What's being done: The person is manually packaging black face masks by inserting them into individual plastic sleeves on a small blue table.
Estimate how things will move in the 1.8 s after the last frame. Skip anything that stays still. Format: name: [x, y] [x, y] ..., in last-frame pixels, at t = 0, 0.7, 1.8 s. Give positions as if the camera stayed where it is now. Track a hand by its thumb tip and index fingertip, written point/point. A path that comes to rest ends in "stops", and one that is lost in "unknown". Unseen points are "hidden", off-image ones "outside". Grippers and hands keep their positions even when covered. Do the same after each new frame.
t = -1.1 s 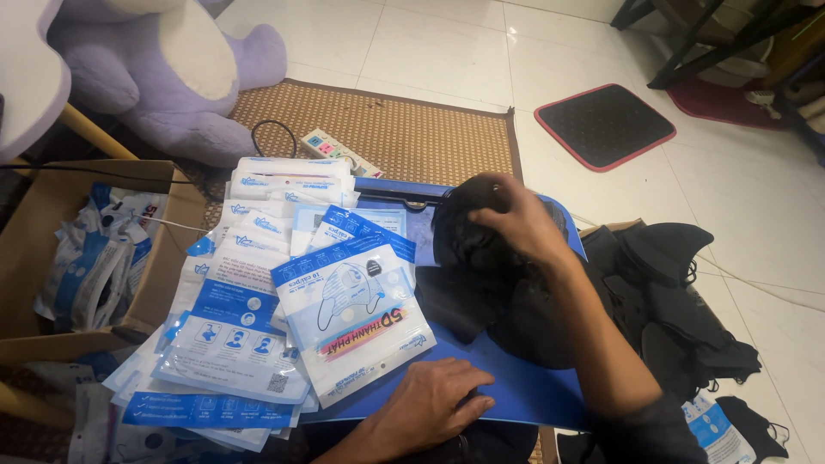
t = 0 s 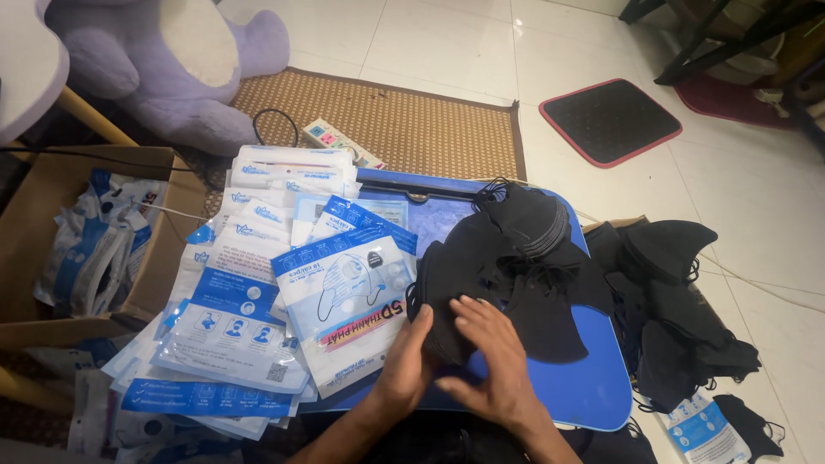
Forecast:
right hand: [431, 383]/[454, 321] [436, 355]/[458, 306] [434, 357]/[466, 295]

